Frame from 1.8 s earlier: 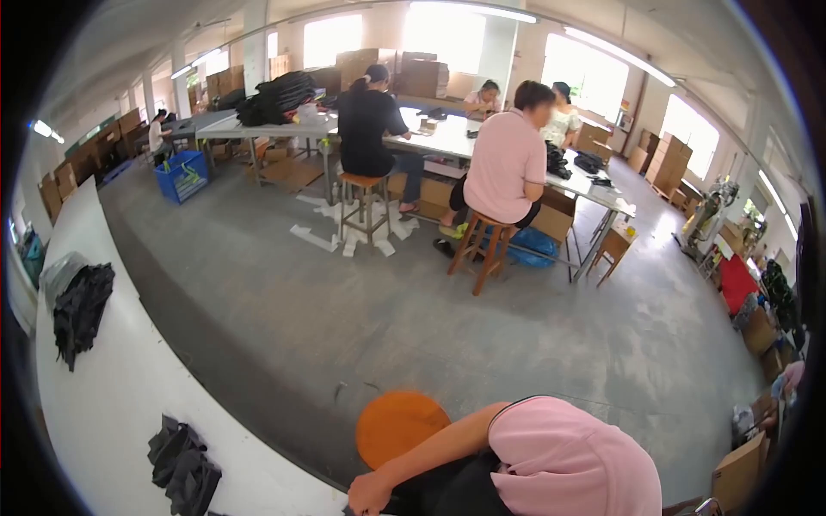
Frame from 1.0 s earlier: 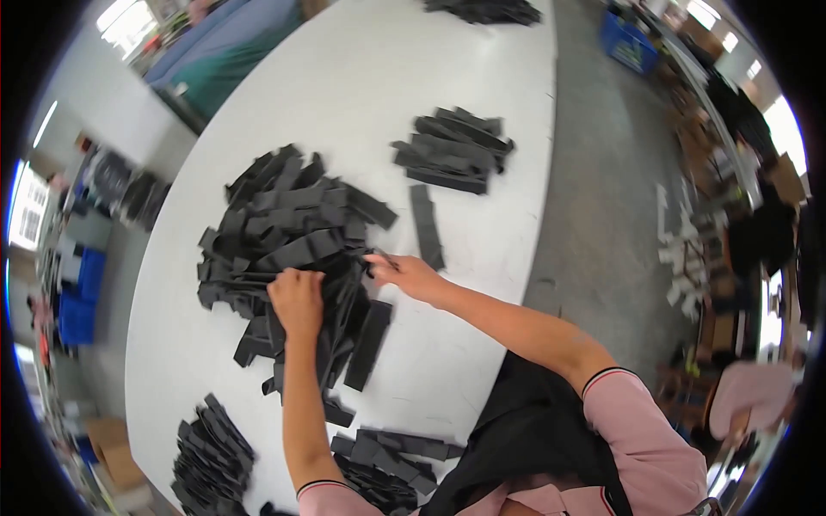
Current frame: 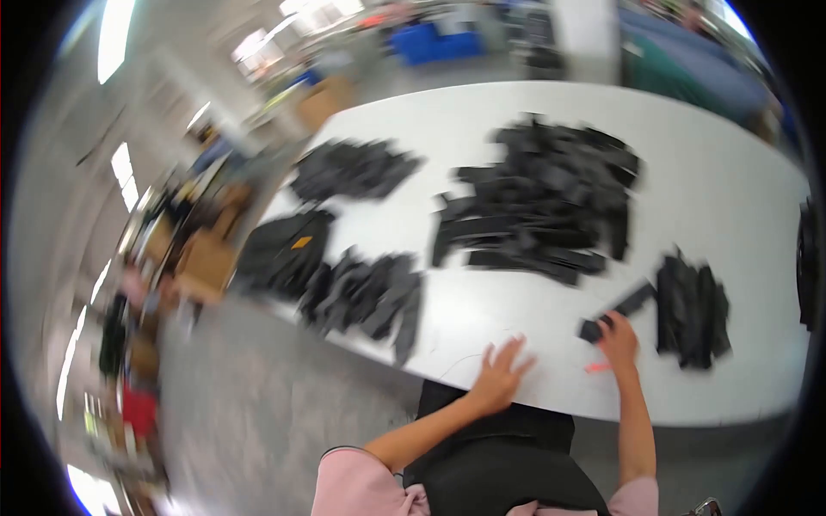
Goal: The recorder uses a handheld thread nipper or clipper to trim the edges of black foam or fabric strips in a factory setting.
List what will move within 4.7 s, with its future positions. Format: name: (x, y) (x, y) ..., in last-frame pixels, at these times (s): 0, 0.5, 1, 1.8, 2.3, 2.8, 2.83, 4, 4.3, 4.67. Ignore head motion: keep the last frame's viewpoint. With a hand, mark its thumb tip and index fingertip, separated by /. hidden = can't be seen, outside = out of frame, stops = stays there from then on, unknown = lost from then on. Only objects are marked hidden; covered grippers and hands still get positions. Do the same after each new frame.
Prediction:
thread nipper with orange loop: (607, 338) hidden hidden hidden (578, 375) (541, 392) (545, 391) (534, 353) (516, 352) (517, 347)
black and grey fabric strip: (617, 312) hidden hidden hidden (560, 344) (527, 347) (526, 347) (499, 367) stops
left hand: (513, 380)/(532, 357) (451, 430)/(433, 411) unknown
right hand: (602, 325)/(608, 314) (580, 282)/(582, 264) (516, 247)/(515, 235) (639, 329)/(640, 330) (564, 369)/(569, 363) (540, 383)/(535, 378) (543, 381)/(539, 375) (524, 361)/(537, 337) (521, 363)/(522, 339) (522, 360)/(522, 340)

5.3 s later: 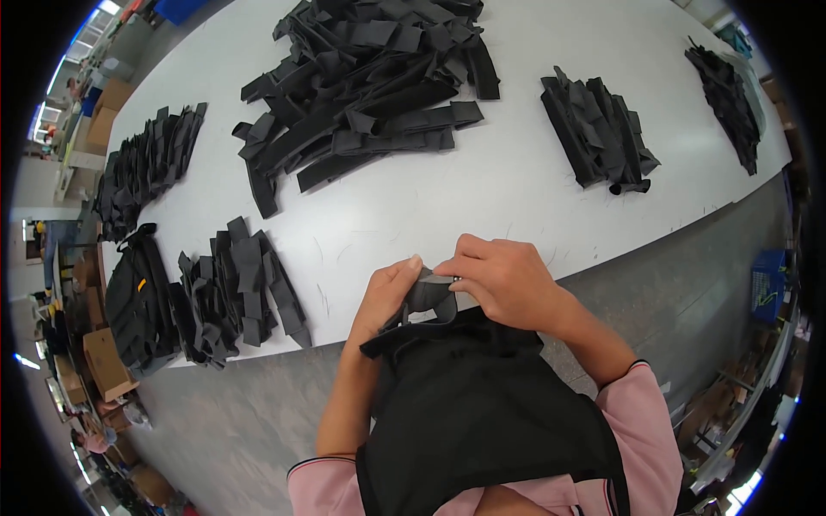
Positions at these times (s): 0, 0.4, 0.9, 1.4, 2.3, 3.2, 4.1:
thread nipper with orange loop: (447, 280) (446, 285) (449, 306) (453, 300) (454, 299) hidden (458, 306)
black and grey fabric strip: (419, 312) (413, 330) (417, 337) (417, 339) (416, 344) stops
left hand: (416, 256)/(428, 280) (419, 269)/(434, 291) (428, 282)/(443, 303) (429, 279)/(436, 306) (437, 287)/(449, 308) (439, 291)/(450, 310) (442, 292)/(447, 318)
right hand: (460, 282)/(446, 267) (461, 301)/(449, 299) (462, 318)/(451, 314) (470, 317)/(462, 319) (476, 316)/(457, 317) (473, 328)/(463, 325) (473, 325)/(460, 321)

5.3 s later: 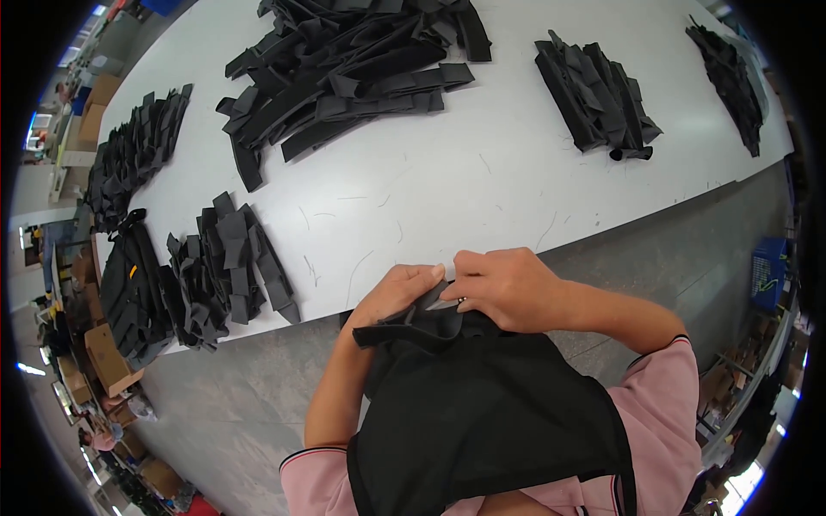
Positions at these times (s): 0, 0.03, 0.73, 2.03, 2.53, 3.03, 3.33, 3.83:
thread nipper with orange loop: (454, 302) (454, 298) (473, 257) (473, 253) (464, 242) (469, 267) (473, 269) (478, 261)
black and grey fabric strip: (413, 322) (414, 322) (433, 256) (435, 257) (437, 250) (434, 278) (435, 282) (443, 279)
left hand: (438, 264)/(444, 291) (437, 265)/(444, 288) (419, 266)/(419, 231) (432, 223)/(429, 209) (425, 214)/(416, 206) (429, 242)/(437, 246) (432, 242)/(438, 252) (440, 243)/(436, 251)
right hand: (466, 302)/(450, 291) (466, 300)/(450, 286) (448, 255)/(453, 263) (450, 253)/(453, 268) (456, 252)/(459, 227) (454, 276)/(453, 250) (457, 275)/(449, 248) (462, 259)/(456, 255)

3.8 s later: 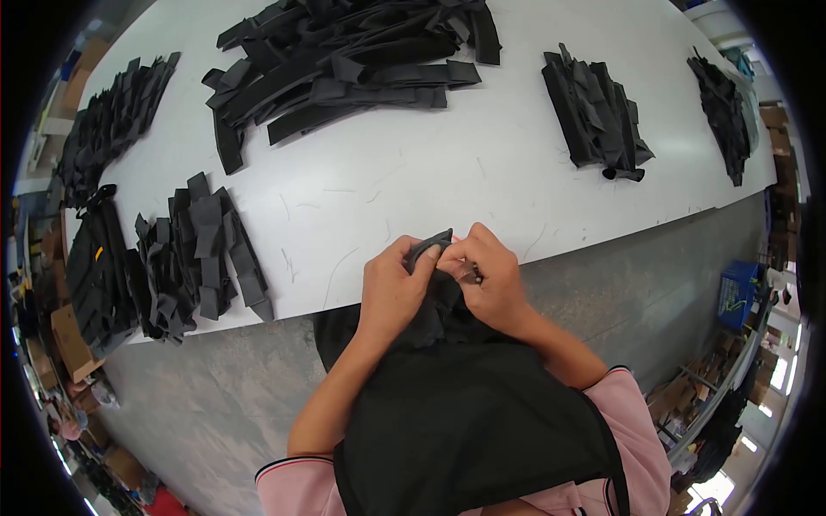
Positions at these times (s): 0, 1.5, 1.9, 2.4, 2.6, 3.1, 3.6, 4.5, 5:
thread nipper with orange loop: (472, 271) (437, 263) (427, 262) (429, 263) (428, 259) (409, 252) (418, 299) (419, 276) (420, 274)
black and grey fabric strip: (434, 286) (386, 209) (379, 209) (377, 207) (378, 208) (358, 214) (357, 225) (359, 228) (363, 229)
left hand: (433, 249)/(425, 256) (403, 253)/(371, 223) (399, 255)/(366, 227) (398, 254)/(368, 223) (399, 257)/(372, 223) (342, 234)/(390, 222) (341, 237)/(383, 213) (355, 258)/(387, 223) (357, 260)/(384, 230)
right hand: (455, 267)/(451, 263) (449, 276)/(442, 252) (444, 273)/(433, 253) (443, 275)/(434, 254) (444, 271)/(435, 251) (410, 267)/(408, 245) (429, 302)/(424, 283) (424, 286)/(419, 266) (429, 281)/(422, 263)

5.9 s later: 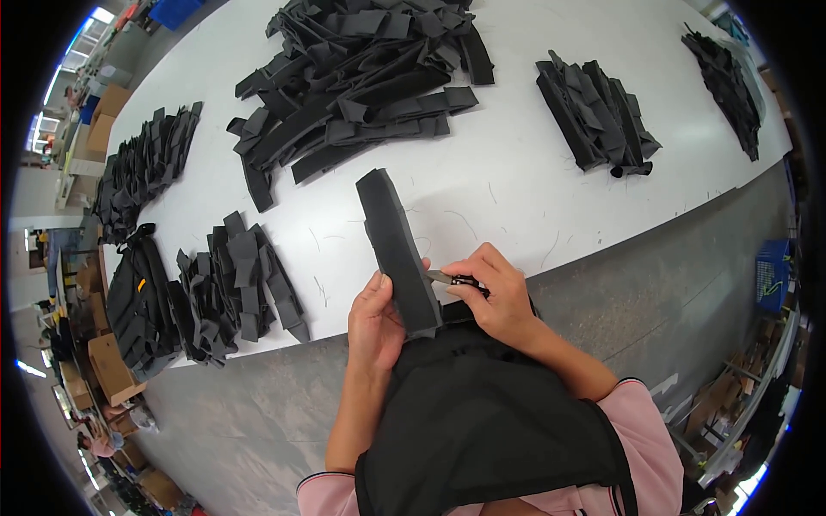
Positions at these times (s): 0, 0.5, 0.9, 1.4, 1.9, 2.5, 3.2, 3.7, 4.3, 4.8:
thread nipper with orange loop: (457, 280) (452, 293) (454, 293) (443, 306) (414, 317) (426, 317) (422, 314) (449, 313) (447, 250) (459, 258)
black and grey fabric strip: (398, 253) (393, 256) (400, 258) (392, 266) (395, 270) (398, 269) (401, 267) (398, 277) (404, 279) (410, 277)
left hand: (384, 275)/(407, 258) (384, 279)/(402, 264) (388, 282)/(407, 266) (396, 276)/(400, 292) (404, 280)/(414, 291) (402, 274)/(411, 304) (404, 279)/(425, 288) (390, 275)/(407, 260) (404, 277)/(415, 271) (412, 275)/(420, 270)
right hand: (455, 290)/(451, 272) (457, 301)/(453, 281) (458, 301)/(453, 284) (442, 309)/(437, 293) (419, 324)/(410, 306) (426, 320)/(422, 304) (425, 320)/(420, 306) (435, 321)/(435, 294) (459, 261)/(452, 245) (463, 266)/(460, 248)

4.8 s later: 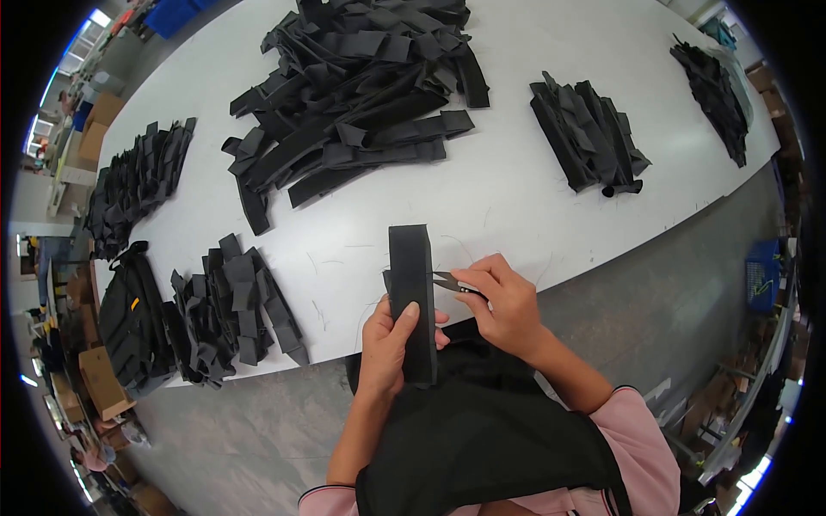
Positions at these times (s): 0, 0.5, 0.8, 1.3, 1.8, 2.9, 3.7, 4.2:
thread nipper with orange loop: (460, 284) (464, 285) (468, 284) (446, 286) (474, 250) (475, 277) (479, 269) (447, 240)
black and grey fabric strip: (412, 303) (417, 307) (420, 307) (429, 312) (441, 326) (430, 341) (407, 319) (437, 329)
left hand: (414, 301)/(421, 296) (421, 305)/(425, 299) (425, 307)/(428, 302) (435, 316)/(437, 309) (436, 322)/(433, 297) (438, 305)/(443, 274) (430, 305)/(429, 263) (443, 324)/(447, 296)
right hand: (463, 291)/(461, 274) (466, 291)/(464, 275) (465, 292)/(462, 275) (460, 294)/(449, 281) (460, 270)/(458, 257) (473, 284)/(474, 270) (473, 283)/(472, 269) (440, 258)/(436, 243)

